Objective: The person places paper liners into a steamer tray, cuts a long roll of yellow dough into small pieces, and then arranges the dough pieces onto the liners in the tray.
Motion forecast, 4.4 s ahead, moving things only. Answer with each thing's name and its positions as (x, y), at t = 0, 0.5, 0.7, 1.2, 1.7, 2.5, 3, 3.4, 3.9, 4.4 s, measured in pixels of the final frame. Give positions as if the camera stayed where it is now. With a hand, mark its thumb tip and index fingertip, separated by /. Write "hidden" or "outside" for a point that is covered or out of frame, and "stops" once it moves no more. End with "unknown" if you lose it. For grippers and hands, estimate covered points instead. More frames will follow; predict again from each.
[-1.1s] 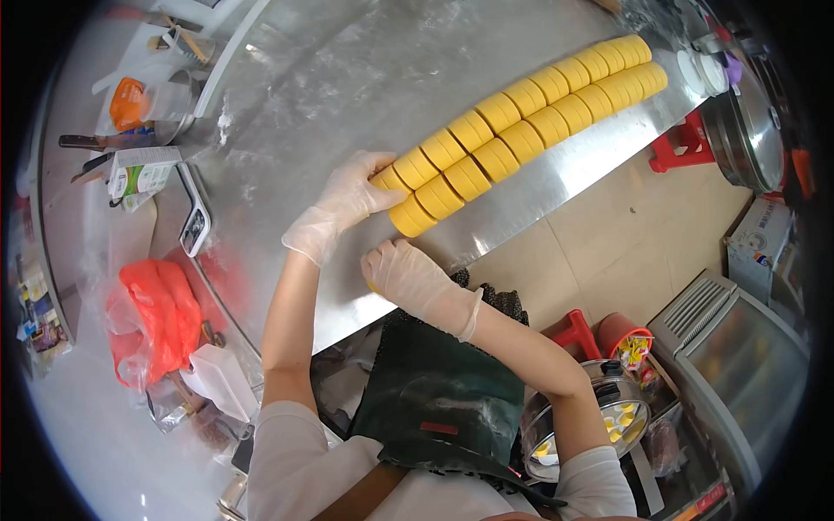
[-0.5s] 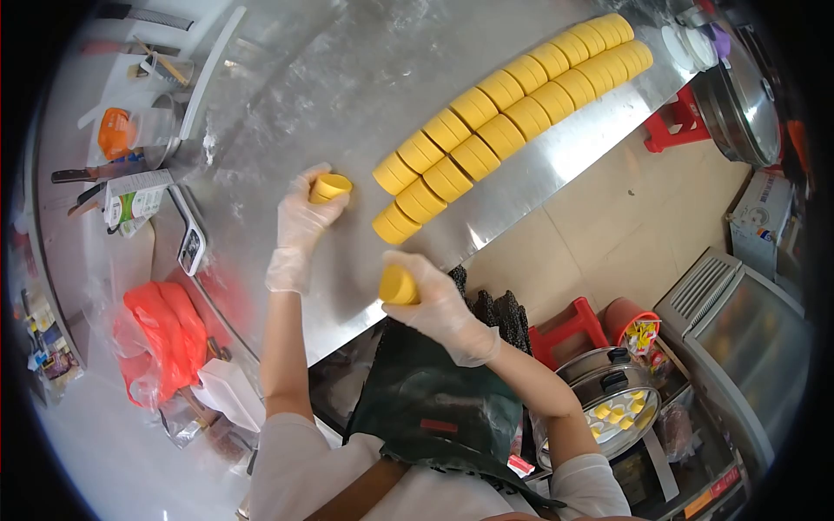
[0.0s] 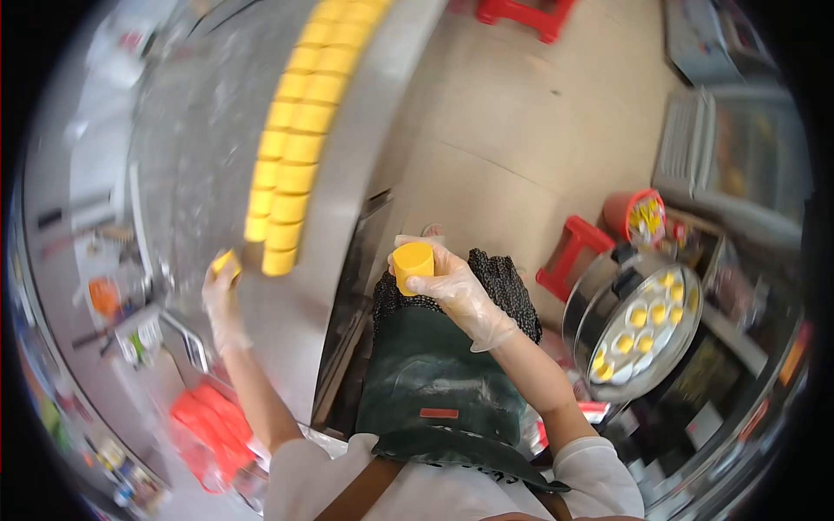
yellow dough piece: (413, 266) (648, 339) (663, 352) (663, 333) stops
yellow dough piece: (225, 266) (629, 271) (656, 303) (666, 312) (646, 363) stops
yellow dough piece: (278, 260) (278, 260) (278, 260) (278, 260) (278, 260) (278, 260) (278, 260) (280, 255) (277, 285) (264, 288)
left hand: (229, 261)/(225, 253) (646, 295)/(633, 251) (658, 322)/(663, 297) (665, 324)/(674, 310) (648, 360)/(648, 371) (643, 295)/(657, 289) (288, 274)/(247, 272) (297, 251)/(270, 245) (298, 277)/(267, 268) (259, 225)/(249, 212)
right hand: (407, 282)/(399, 241) (648, 341)/(657, 333) (662, 349)/(673, 355) (662, 331)/(673, 337) (610, 402)/(618, 406) (628, 395)/(638, 390) (538, 300)/(548, 261) (400, 296)/(373, 263) (397, 101)/(374, 63) (296, 228)/(257, 206)

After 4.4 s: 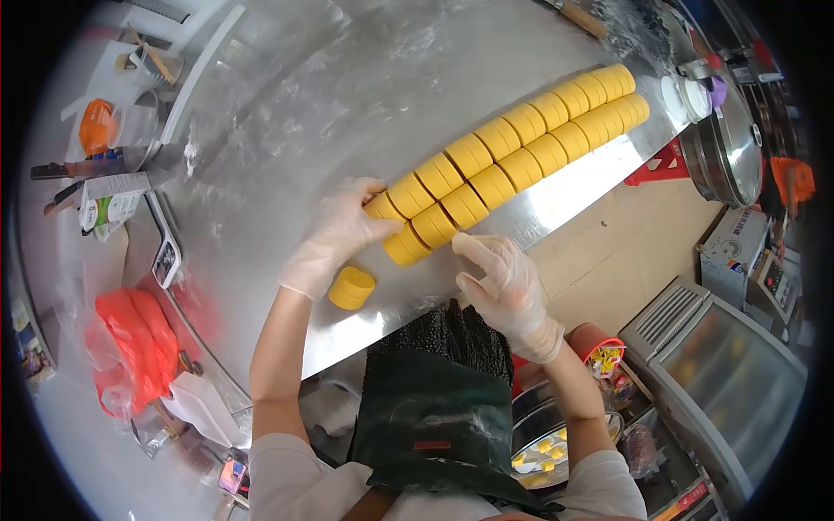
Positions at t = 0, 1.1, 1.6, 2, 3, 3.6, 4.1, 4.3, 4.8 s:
yellow dough piece: (352, 288) (357, 287) (394, 311) (551, 385) (558, 403) (421, 291) (378, 324) (405, 313) (405, 313)
yellow dough piece: (383, 210) hidden (506, 311) (566, 449) (525, 463) stops
round metal steamer tray: (558, 449) (558, 449) (558, 449) (558, 449) (558, 449) (558, 449) (556, 440) (551, 425) (547, 417)
left hand: (394, 222)/(379, 190) (378, 296)/(341, 260) (428, 332)/(432, 298) (556, 410)/(574, 391) (566, 432)/(579, 418) (475, 342)/(473, 313) (501, 365)/(525, 345) (581, 401)/(589, 374) (533, 418)/(545, 403)
right hand: (466, 276)/(463, 239) (351, 209)/(336, 201) (502, 327)/(532, 283) (568, 446)/(572, 450) (535, 471)/(538, 478) (535, 450)/(552, 446) (516, 475)/(521, 484) (513, 466)/(508, 456) (494, 459)/(494, 457)

